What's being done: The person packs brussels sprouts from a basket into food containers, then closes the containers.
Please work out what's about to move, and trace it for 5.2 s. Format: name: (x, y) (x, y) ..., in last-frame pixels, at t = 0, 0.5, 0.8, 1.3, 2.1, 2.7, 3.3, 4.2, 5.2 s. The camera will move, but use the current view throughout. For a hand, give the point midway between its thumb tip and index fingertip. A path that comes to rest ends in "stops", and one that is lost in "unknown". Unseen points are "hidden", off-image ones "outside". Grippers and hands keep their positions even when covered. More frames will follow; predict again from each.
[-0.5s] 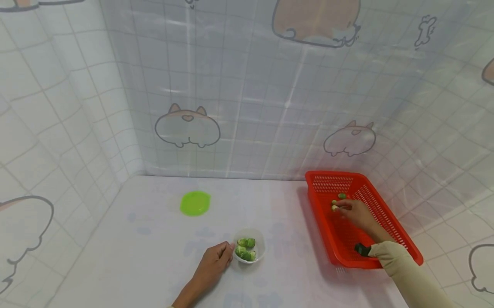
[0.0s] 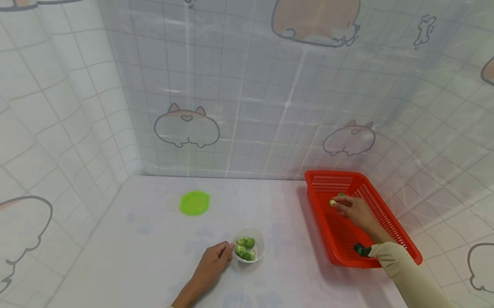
pale green brussels sprout: (333, 203) (329, 199) (324, 199) (307, 204) (274, 223) (254, 235) (240, 248) stops
right hand: (327, 205) (323, 201) (319, 201) (301, 206) (267, 226) (248, 237) (232, 250) (232, 252) (258, 230)

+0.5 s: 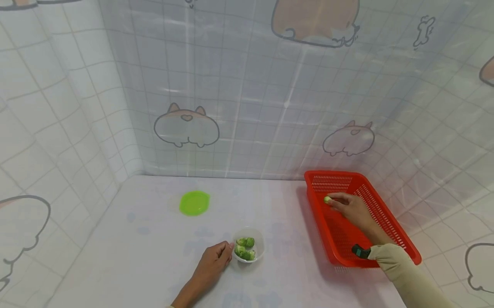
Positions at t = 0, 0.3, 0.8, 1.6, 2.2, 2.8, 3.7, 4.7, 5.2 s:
pale green brussels sprout: (328, 199) (323, 199) (307, 204) (274, 223) (254, 235) (240, 247) stops
right hand: (323, 201) (318, 201) (301, 205) (267, 226) (247, 237) (231, 249) (232, 252) (258, 230) (278, 218)

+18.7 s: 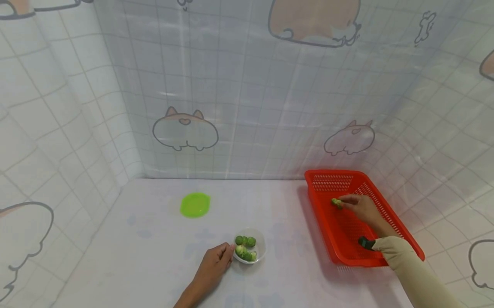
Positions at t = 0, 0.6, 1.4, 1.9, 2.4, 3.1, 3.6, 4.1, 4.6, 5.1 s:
small green brussels sprout: (338, 203) (334, 203) (329, 204) (325, 203) (318, 205) (308, 210) (301, 216) (290, 222) (277, 231) (266, 240)
right hand: (335, 204) (328, 206) (323, 206) (319, 206) (313, 208) (303, 213) (296, 217) (284, 224) (271, 234) (260, 241)

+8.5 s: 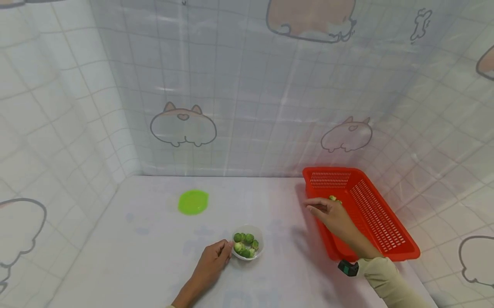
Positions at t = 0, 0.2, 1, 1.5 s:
right hand: (300, 208) (309, 201) (330, 191) (334, 191)

